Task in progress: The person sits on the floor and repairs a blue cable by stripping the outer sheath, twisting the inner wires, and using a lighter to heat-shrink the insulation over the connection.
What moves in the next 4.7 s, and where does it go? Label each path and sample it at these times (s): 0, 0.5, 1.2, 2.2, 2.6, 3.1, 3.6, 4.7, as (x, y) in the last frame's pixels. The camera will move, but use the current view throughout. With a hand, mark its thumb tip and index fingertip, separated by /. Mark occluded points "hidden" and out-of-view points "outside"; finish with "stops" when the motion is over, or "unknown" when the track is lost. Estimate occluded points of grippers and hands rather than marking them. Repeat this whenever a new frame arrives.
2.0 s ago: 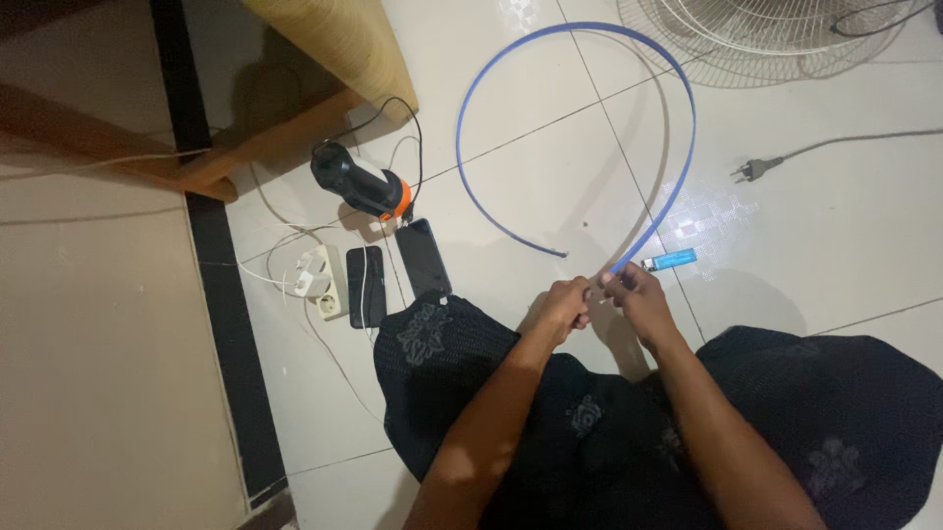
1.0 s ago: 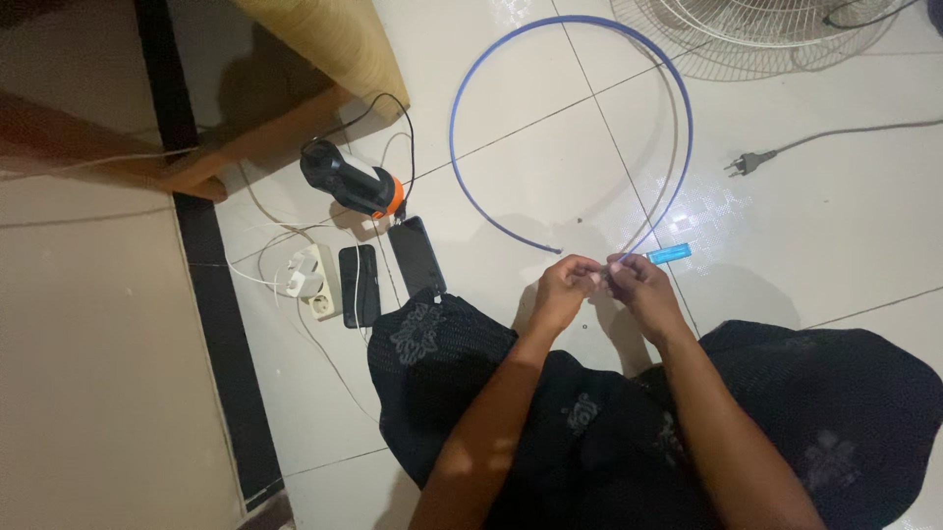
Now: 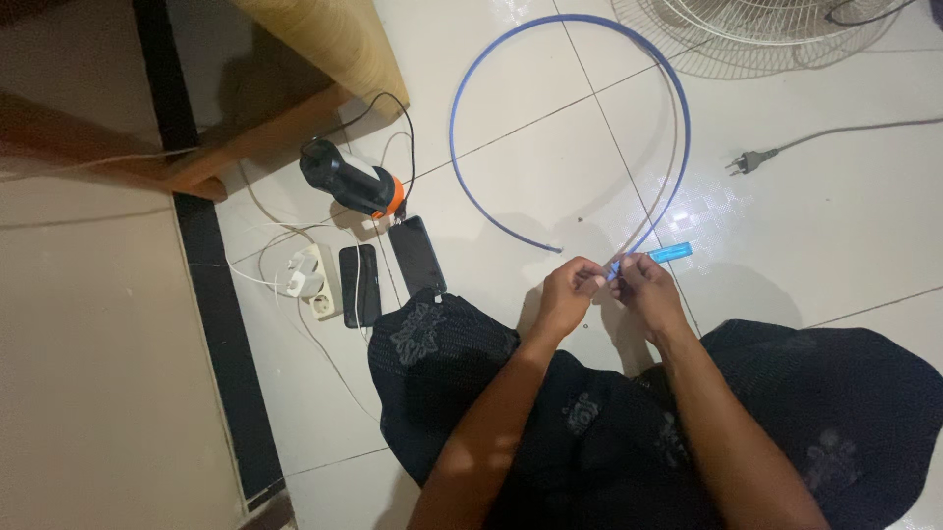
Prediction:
long curved blue cable strip: (572, 18) (570, 17) (567, 17) (564, 22) (566, 17) (563, 20) (560, 24) (493, 54)
left hand: (602, 281)/(602, 275) (600, 282)/(601, 276) (595, 276)/(601, 268) (603, 277)/(605, 267) (590, 277)/(594, 264) (582, 272)/(581, 268) (576, 270)/(574, 266) (574, 272)/(581, 257)
right hand: (625, 259)/(614, 266) (623, 261)/(617, 265) (623, 269)/(615, 268) (611, 277)/(610, 275) (624, 274)/(624, 272) (614, 305)/(616, 298) (590, 320)/(579, 306) (606, 282)/(608, 268)

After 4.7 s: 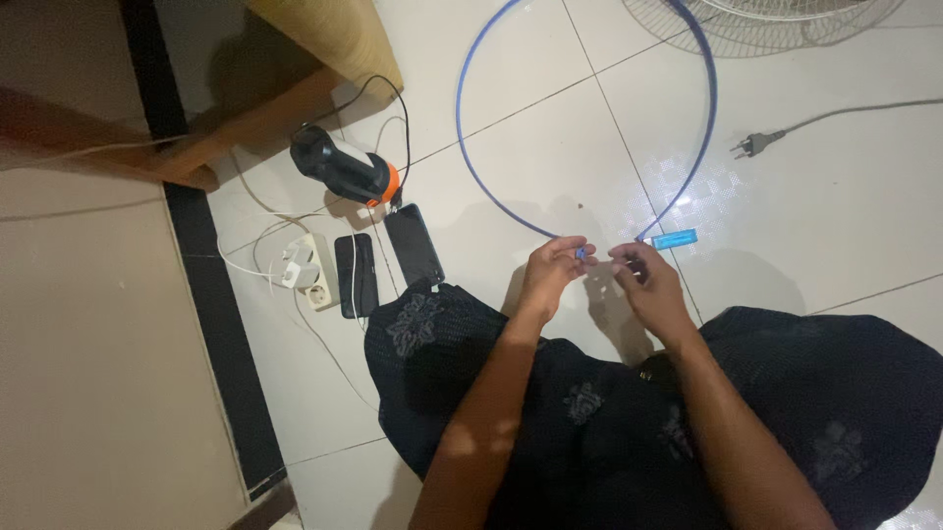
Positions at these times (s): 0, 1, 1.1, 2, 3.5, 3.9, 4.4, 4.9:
small blue connector piece: (581, 253) (599, 257) (599, 256) (610, 266) (611, 271) (574, 254) (586, 260) (597, 264)
left hand: (577, 257)/(584, 240) (590, 256)/(598, 248) (590, 252)/(600, 246) (603, 269)/(607, 260) (607, 275)/(612, 263) (574, 252)/(575, 247) (583, 259)/(589, 252) (591, 259)/(596, 256)
right hand: (611, 267)/(613, 253) (611, 258)/(610, 250) (611, 257)/(610, 251) (609, 267)/(622, 268) (615, 272)/(626, 272) (673, 240)/(676, 244) (615, 262)/(616, 257) (599, 269)/(604, 259)

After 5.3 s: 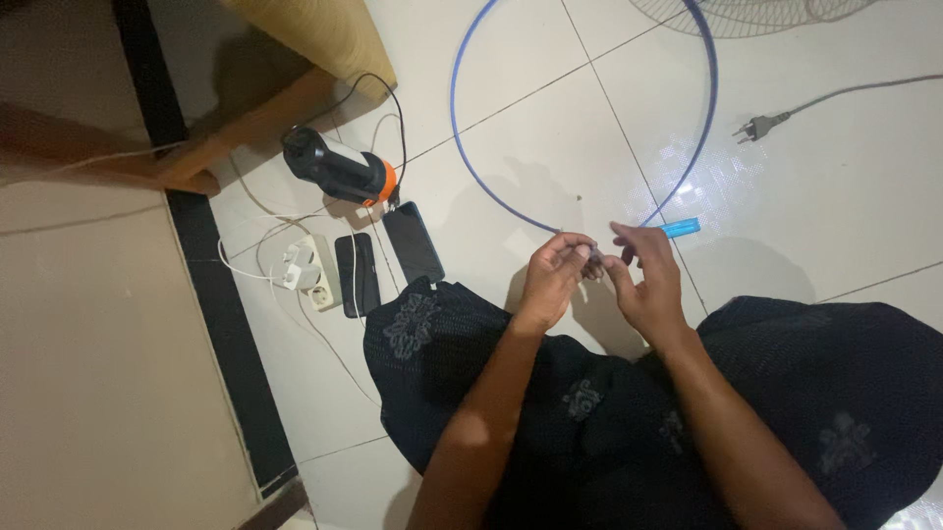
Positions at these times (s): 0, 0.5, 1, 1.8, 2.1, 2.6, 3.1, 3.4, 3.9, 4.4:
long curved blue cable strip: (476, 21) (476, 21) (448, 32) (442, 43) (428, 59) (423, 74) (451, 67) (476, 66) (457, 65) (463, 61)
small blue connector piece: (597, 258) (619, 252) (639, 247) hidden hidden hidden hidden (582, 272) (631, 271) (637, 252)
left hand: (586, 248)/(594, 244) (539, 237)/(546, 216) (542, 237)/(550, 222) (534, 210)/(536, 201) (520, 224)/(523, 220) (529, 242)/(530, 238) (527, 244)/(531, 247) (544, 251)/(543, 252) stops
right hand: (602, 258)/(608, 237) (616, 240)/(622, 240) (617, 236)/(616, 232) (595, 217)/(586, 200) (591, 232)/(588, 225) (555, 237)/(552, 231) (573, 250)/(568, 244) (555, 271)/(554, 262) (604, 254)/(607, 260) (617, 247)/(618, 243)

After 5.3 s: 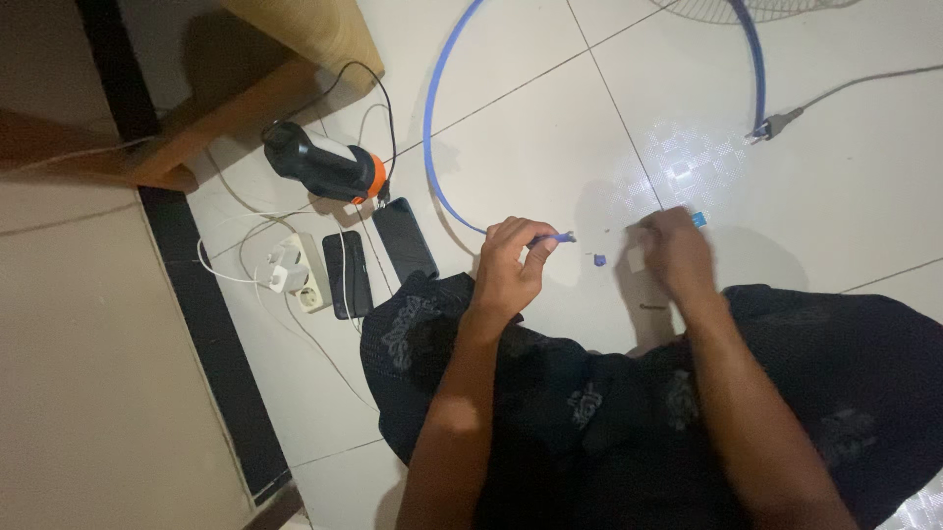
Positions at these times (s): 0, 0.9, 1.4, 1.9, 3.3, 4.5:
long curved blue cable strip: (449, 43) (435, 56) (437, 58) (437, 61) (419, 67) (368, 104)
light blue lighter: (697, 219) (620, 247) (602, 261) stops
left hand: (559, 237)/(556, 235) (561, 243)/(558, 242) (560, 246)/(560, 244) (562, 251)/(561, 250) (564, 249)/(560, 249) (570, 258)/(569, 251)
right hand: (645, 239)/(637, 222) (599, 248)/(601, 249) (611, 245)/(594, 255) (607, 248)/(595, 263) (619, 246)/(607, 247) (611, 244)/(604, 257)

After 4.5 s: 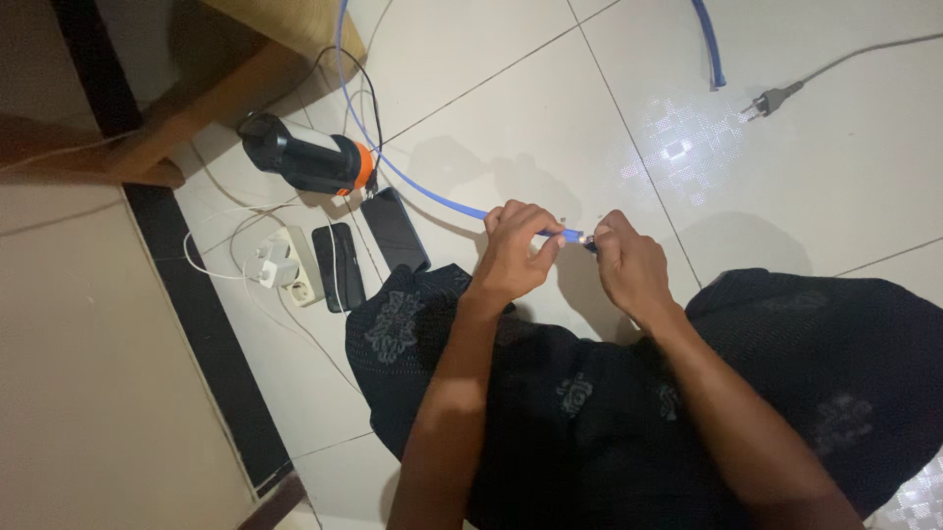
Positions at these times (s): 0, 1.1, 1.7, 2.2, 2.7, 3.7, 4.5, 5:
long curved blue cable strip: (346, 88) (395, 55) (399, 56) (400, 55) (398, 55) (371, 60) (382, 61) (393, 63)
light blue lighter: (594, 244) (596, 243) (594, 245) (595, 246) (595, 246) (594, 245) (593, 244) (612, 217)
right hand: (605, 227)/(598, 240) (613, 230)/(600, 236) (605, 229)/(598, 238) (606, 231)/(599, 237) (607, 231)/(601, 236) (606, 230)/(602, 237) (603, 228)/(601, 234) (617, 217)/(620, 218)

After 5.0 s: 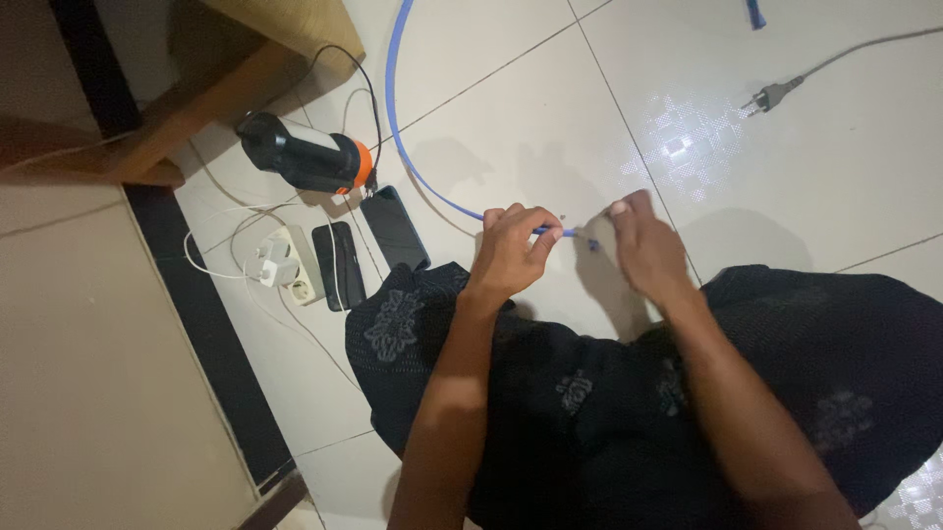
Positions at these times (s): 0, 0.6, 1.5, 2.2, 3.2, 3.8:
long curved blue cable strip: (392, 56) (398, 58) (399, 71) (398, 81) (399, 88) (397, 92)
light blue lighter: (614, 211) (646, 210) stops
right hand: (619, 211)/(622, 212) (587, 251)/(609, 232) (602, 236)/(592, 226) (596, 236)/(597, 223) (591, 238)/(593, 227) (592, 242)/(590, 229)

